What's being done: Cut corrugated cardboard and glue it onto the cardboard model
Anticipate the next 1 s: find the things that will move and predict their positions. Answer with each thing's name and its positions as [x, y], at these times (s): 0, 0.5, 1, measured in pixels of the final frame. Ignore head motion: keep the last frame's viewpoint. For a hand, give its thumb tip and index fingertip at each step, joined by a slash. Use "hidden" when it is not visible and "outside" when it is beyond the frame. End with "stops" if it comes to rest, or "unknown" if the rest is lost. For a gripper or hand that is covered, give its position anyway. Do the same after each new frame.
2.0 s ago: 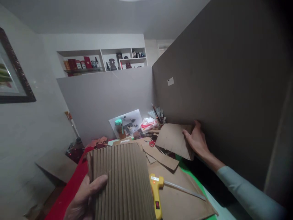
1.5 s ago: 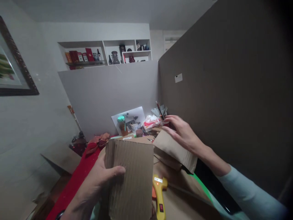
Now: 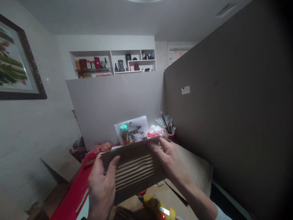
corrugated cardboard piece: [134, 170] [141, 171] [143, 172]
left hand: [118, 152]/[112, 149] [131, 162]/[130, 152] [134, 164]/[132, 155]
right hand: [148, 141]/[145, 144] [155, 136]/[153, 139] [155, 134]/[154, 139]

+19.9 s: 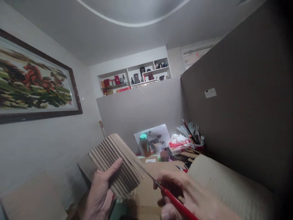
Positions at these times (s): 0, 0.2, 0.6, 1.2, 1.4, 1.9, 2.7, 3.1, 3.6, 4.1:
corrugated cardboard piece: hidden [121, 167] [129, 168] [137, 165] [138, 164] [136, 173] [135, 171] [136, 171] [136, 173] [151, 166]
red-handled scissors: [163, 189] [163, 194] [163, 187] [164, 184] [163, 183] [166, 182] [165, 180] [164, 179] [165, 180] [175, 165]
right hand: [155, 211]/[165, 198] [150, 217]/[163, 207] [150, 202]/[167, 198] [151, 191]/[165, 185] [151, 189]/[165, 184] [154, 186]/[166, 183] [153, 186]/[166, 183] [152, 184]/[166, 182] [153, 186]/[167, 181] [160, 163]/[173, 169]

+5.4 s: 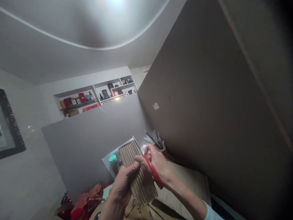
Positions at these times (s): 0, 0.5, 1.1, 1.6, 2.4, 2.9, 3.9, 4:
corrugated cardboard piece: [138, 172] [136, 187] outside outside outside outside outside outside
red-handled scissors: [147, 161] [159, 149] [143, 195] [126, 203] outside outside outside outside
left hand: [140, 159]/[140, 156] [140, 173]/[140, 167] outside outside outside outside outside outside
right hand: [135, 156]/[142, 156] [151, 146]/[154, 147] [130, 203]/[136, 191] outside/[120, 198] outside outside outside outside

